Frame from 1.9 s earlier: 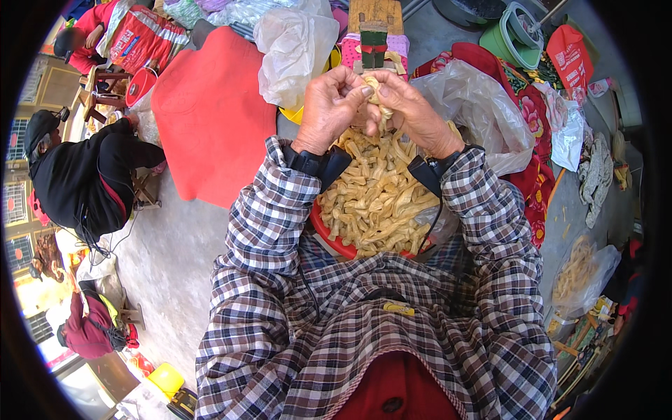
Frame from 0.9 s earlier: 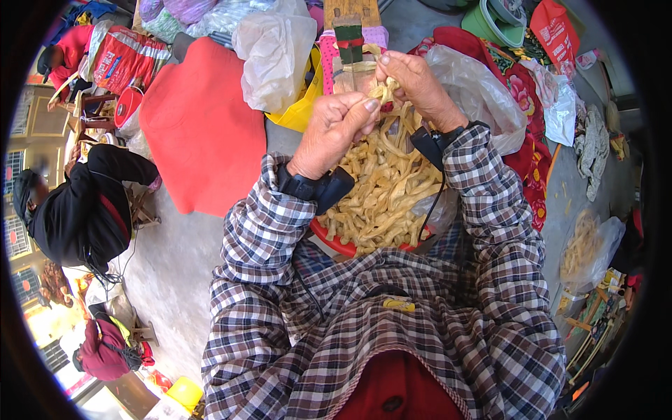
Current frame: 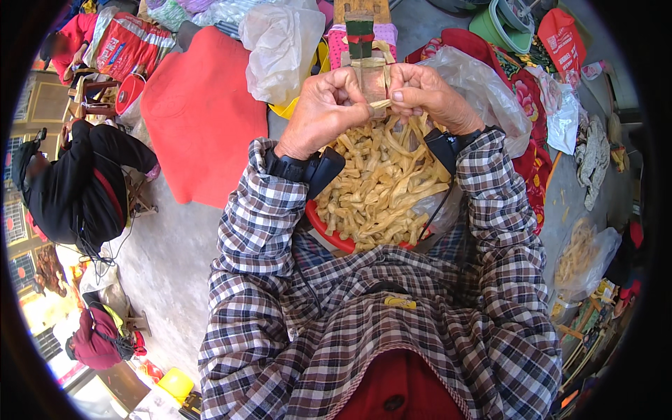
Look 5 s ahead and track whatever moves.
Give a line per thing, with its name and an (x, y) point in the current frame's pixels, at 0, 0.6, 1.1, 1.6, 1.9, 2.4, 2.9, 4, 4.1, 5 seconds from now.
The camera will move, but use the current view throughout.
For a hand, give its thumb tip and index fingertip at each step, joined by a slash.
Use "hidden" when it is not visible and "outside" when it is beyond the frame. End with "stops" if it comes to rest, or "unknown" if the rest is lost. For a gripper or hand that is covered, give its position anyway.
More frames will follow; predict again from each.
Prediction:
short pale yellow tofu skin strip: (379, 103) (361, 70) (365, 90) hidden hidden hidden hidden hidden hidden hidden
long pale yellow tofu skin strip: hidden hidden hidden (421, 162) (421, 162) (410, 173) (403, 126) (415, 46) (412, 46) (382, 89)
left hand: (366, 108)/(358, 104) (347, 71)/(345, 70) (353, 88)/(350, 98) (362, 87)/(355, 100) (369, 86)/(358, 97) (385, 90)/(375, 98) (394, 101)/(386, 105) (366, 75)/(366, 72) (372, 79)/(371, 75) (373, 74)/(375, 74)
right hand: (391, 91)/(395, 94) (375, 68)/(376, 67) (383, 81)/(378, 92) (418, 108)/(422, 108) (423, 150)/(422, 143) (428, 190)/(429, 177) (406, 123)/(409, 132) (424, 51)/(402, 53) (416, 52)/(395, 49) (376, 93)/(375, 81)

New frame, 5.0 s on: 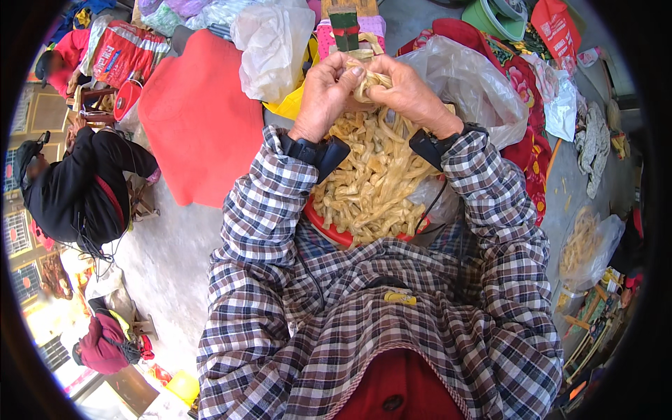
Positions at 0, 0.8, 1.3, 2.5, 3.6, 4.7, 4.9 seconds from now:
long pale yellow tofu skin strip: (370, 81) (360, 86) (367, 84) (364, 62) (375, 46) (354, 70) (345, 83)
left hand: (362, 67)/(365, 67) (360, 85)/(353, 69) (369, 83)/(358, 92) (349, 62)/(349, 66) (344, 69)/(344, 69) (343, 58)/(347, 62) (343, 62)/(348, 65)
right hand: (367, 86)/(366, 74) (363, 87)/(362, 88) (366, 62)/(362, 77) (374, 47)/(375, 55) (411, 18)/(391, 34) (355, 76)/(355, 59) (353, 84)/(351, 70)

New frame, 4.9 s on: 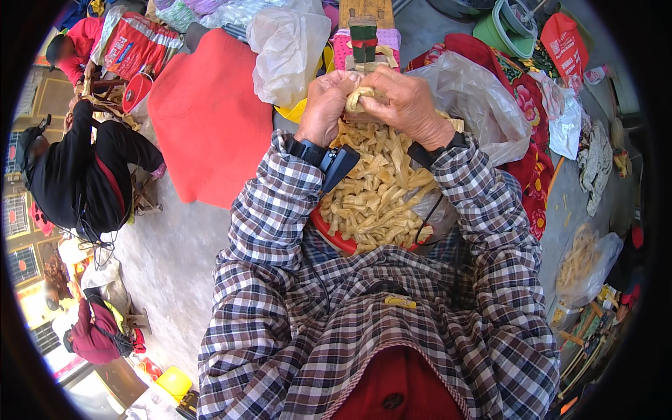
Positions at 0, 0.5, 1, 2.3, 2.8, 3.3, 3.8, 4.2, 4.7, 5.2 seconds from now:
long pale yellow tofu skin strip: (360, 97) (369, 90) (367, 81) (385, 86) (374, 80) (364, 79) (372, 84) (374, 88) (368, 91) (369, 79)
left hand: (357, 75)/(362, 77) (364, 95)/(364, 78) (356, 83)/(357, 80) (375, 97)/(372, 98) (351, 90)/(335, 90) (346, 78)/(339, 81) (357, 80)/(355, 77) (364, 76)/(364, 77) (364, 97)/(360, 76) (364, 84)/(355, 82)
right hand: (366, 97)/(365, 83) (378, 89)/(375, 92) (382, 72)/(376, 85) (382, 62)/(384, 66) (385, 76)/(391, 75) (373, 81)/(381, 97) (362, 93)/(362, 81) (371, 92)/(376, 80) (367, 97)/(366, 87) (375, 71)/(365, 78)

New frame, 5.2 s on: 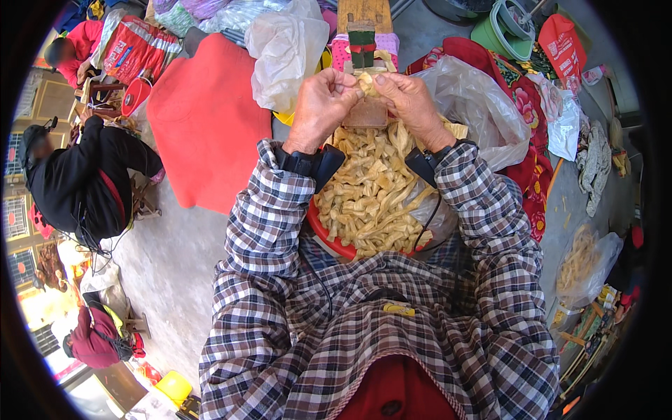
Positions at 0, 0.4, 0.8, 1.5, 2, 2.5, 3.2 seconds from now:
long pale yellow tofu skin strip: (369, 84) (389, 96) (388, 86) (379, 76) (373, 94) (367, 67) (377, 88)
left hand: (363, 89)/(354, 87) (383, 95)/(373, 110) (380, 94)/(372, 84) (360, 81)/(354, 79) (357, 109)/(346, 104) (316, 66)/(313, 71) (367, 77)/(364, 79)
right hand: (375, 76)/(364, 82) (385, 63)/(374, 79) (383, 67)/(378, 72) (381, 65)/(386, 71) (373, 87)/(381, 92) (390, 80)/(389, 93) (375, 92)/(377, 86)

